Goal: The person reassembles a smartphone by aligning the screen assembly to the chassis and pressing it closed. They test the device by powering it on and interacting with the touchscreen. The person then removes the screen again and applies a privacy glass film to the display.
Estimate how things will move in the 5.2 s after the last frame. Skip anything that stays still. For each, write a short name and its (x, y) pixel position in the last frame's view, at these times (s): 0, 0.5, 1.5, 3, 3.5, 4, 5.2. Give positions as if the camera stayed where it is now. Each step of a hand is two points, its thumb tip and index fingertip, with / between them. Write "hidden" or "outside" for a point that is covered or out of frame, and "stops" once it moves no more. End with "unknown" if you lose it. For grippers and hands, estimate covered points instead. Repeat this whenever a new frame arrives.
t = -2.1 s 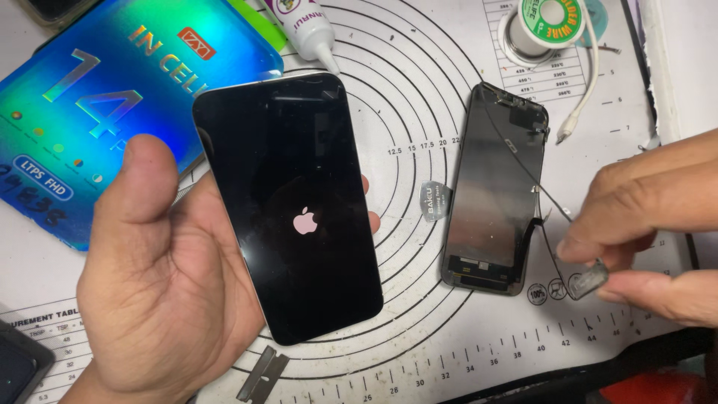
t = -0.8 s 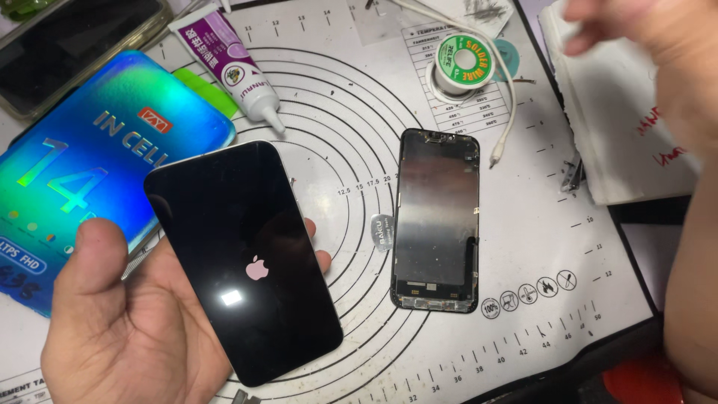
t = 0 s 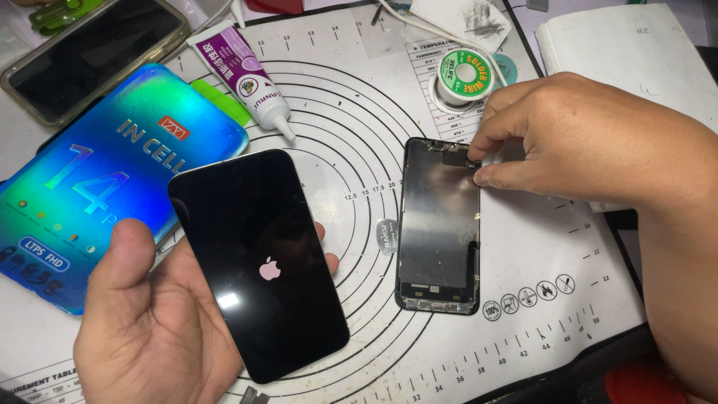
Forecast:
iPhone with black display and silver frame: (259, 265) (259, 263) (260, 262) (289, 258) (287, 260) (278, 263) (276, 263)
left hand: (121, 228)/(279, 200) (117, 228)/(281, 205) (122, 228)/(281, 200) (184, 201)/(280, 166) (182, 206)/(278, 170) (160, 207)/(296, 191) (154, 211)/(298, 194)
right hand: (476, 184)/(479, 156) (483, 181)/(485, 156) (481, 165)/(474, 153) (399, 295)/(375, 274) (406, 316)/(421, 291) (455, 219)/(452, 200) (436, 278)/(457, 261)

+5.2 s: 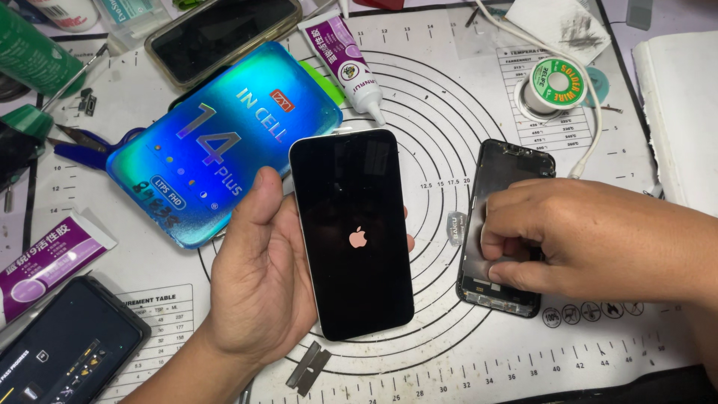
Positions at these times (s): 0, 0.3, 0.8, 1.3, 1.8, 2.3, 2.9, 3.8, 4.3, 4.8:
iPhone with black display and silver frame: (352, 235) (353, 233) (354, 234) (371, 231) stops
left hand: (260, 170)/(379, 176) (259, 168)/(378, 173) (261, 166)/(378, 168) (288, 161)/(381, 155) (296, 161)/(381, 152) (292, 156)/(371, 146) (294, 163)/(377, 156) (296, 157)/(368, 136) (297, 155)/(389, 154) (298, 153)/(386, 148)
right hand: (489, 280)/(513, 267) (487, 279)/(514, 268) (489, 278)/(512, 267) (482, 242)/(468, 193) (431, 239)/(416, 163) (409, 285)/(383, 222) (412, 241)/(387, 185) (421, 346)/(381, 303) (422, 229)/(401, 163) (443, 216)/(429, 167)

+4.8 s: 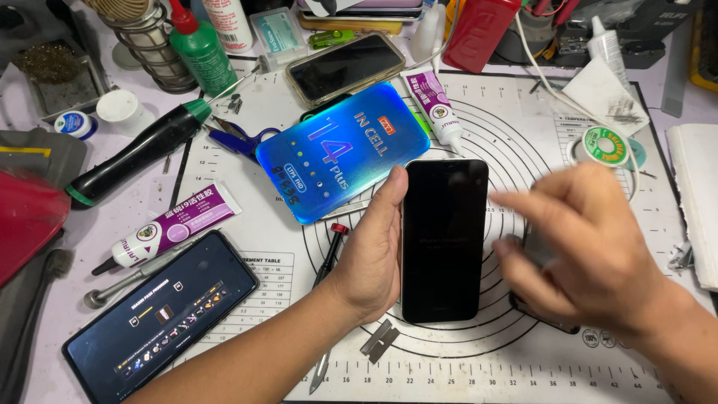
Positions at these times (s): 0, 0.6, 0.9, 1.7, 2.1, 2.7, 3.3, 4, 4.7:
iPhone with black display and silver frame: (444, 240) (444, 237) (446, 237) (455, 242) (448, 248) (448, 252) stops
left hand: (397, 166)/(462, 174) (388, 166)/(454, 168) (389, 167)/(454, 169) (394, 178)/(472, 188) (394, 173)/(473, 186) (431, 230)/(454, 203) (434, 232)/(456, 207) (428, 240)/(464, 206) (431, 254)/(457, 206)
right hand: (504, 234)/(502, 191) (481, 311)/(475, 297) (473, 336)/(451, 313) (470, 346)/(459, 233) (486, 314)/(497, 194) (486, 293)/(522, 190) (452, 331)/(465, 239) (450, 332)/(462, 237) (464, 316)/(481, 238)

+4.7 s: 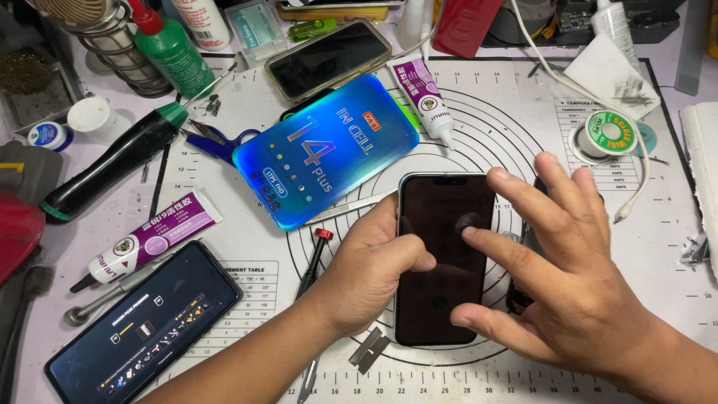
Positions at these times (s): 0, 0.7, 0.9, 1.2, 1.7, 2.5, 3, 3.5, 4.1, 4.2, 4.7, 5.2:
left hand: (423, 256)/(451, 204) (424, 260)/(457, 203) (424, 266)/(456, 205) (430, 271)/(457, 209) (428, 270)/(453, 206) (434, 279)/(459, 204) (432, 284)/(460, 202) (437, 282)/(459, 201) (431, 288)/(456, 209) (432, 288)/(460, 208) (427, 287)/(455, 206) (432, 266)/(456, 207)
right hand: (459, 321)/(475, 238) (450, 346)/(452, 264) (450, 349)/(450, 266) (464, 348)/(475, 267) (465, 325)/(477, 261) (455, 352)/(457, 275) (466, 340)/(476, 278) (464, 349)/(474, 286) (458, 367)/(458, 302) (459, 365)/(459, 301) (466, 359)/(482, 298) (518, 263)/(517, 236)

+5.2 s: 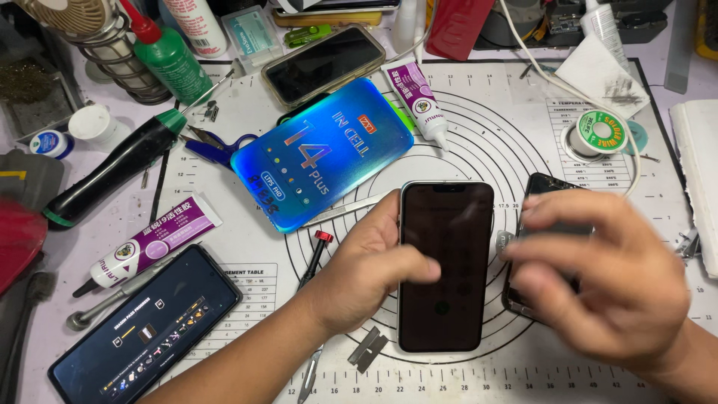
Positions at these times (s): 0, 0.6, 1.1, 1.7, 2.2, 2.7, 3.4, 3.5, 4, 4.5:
iPhone with black display and silver frame: (445, 266) (425, 265) (443, 278) (438, 281) (434, 280) (436, 279) (436, 280) (437, 280) (457, 286) (453, 288)
left hand: (428, 265)/(451, 207) (364, 197)/(412, 171) (408, 279)/(448, 231) (394, 271)/(426, 243) (389, 274)/(419, 250) (391, 277)/(422, 250) (390, 277)/(419, 252) (394, 276)/(423, 252) (410, 308)/(457, 238) (410, 301)/(450, 244)
right hand: (512, 261)/(511, 235) (501, 290)/(476, 248) (502, 270)/(475, 237) (497, 301)/(474, 244) (500, 305)/(477, 244) (502, 309)/(473, 246) (504, 304)/(476, 247) (500, 298)/(478, 246) (450, 352)/(452, 260) (545, 262)/(567, 219)

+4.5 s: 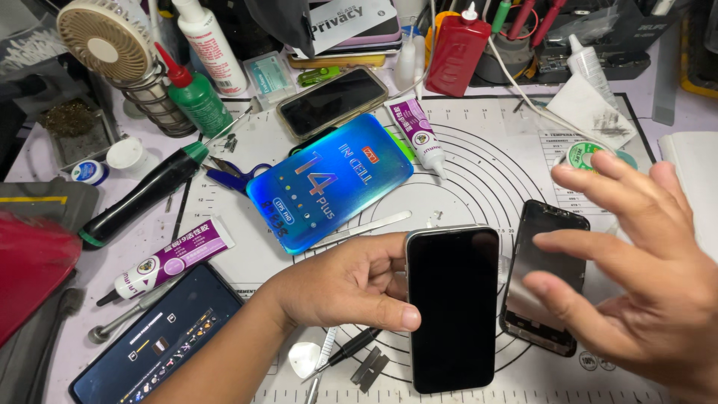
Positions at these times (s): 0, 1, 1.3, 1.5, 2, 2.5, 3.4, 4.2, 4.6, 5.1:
iPhone with black display and silver frame: (452, 309) (333, 180) (310, 161) (333, 154) (358, 162) (367, 170) (366, 187) stops
detached phone screen assembly: (545, 277) (545, 277) (545, 277) (551, 283) (564, 300) (551, 332) (539, 333) (500, 323) (492, 333) (508, 344)
black precision screwdriver with red cap: (350, 349) (350, 349) (350, 349) (350, 349) (350, 349) (350, 349) hidden (398, 323) (379, 272) (386, 258)
left hand: (410, 320)/(450, 266) (342, 105)/(366, 124) (362, 109)/(349, 113) (372, 102)/(352, 101) (382, 120)/(367, 110) (404, 144)/(389, 125) (481, 319)/(479, 284) (393, 313)/(389, 287) (373, 283)/(360, 275) (399, 278)/(389, 201)
right hand: (541, 285)/(559, 243) (611, 375)/(596, 339) (584, 257)/(501, 220) (586, 256)/(498, 235) (632, 317)/(567, 242) (591, 370)/(553, 295) (513, 352)/(482, 350) (496, 373)/(494, 294) (504, 370)/(491, 292) (519, 299)/(482, 271)

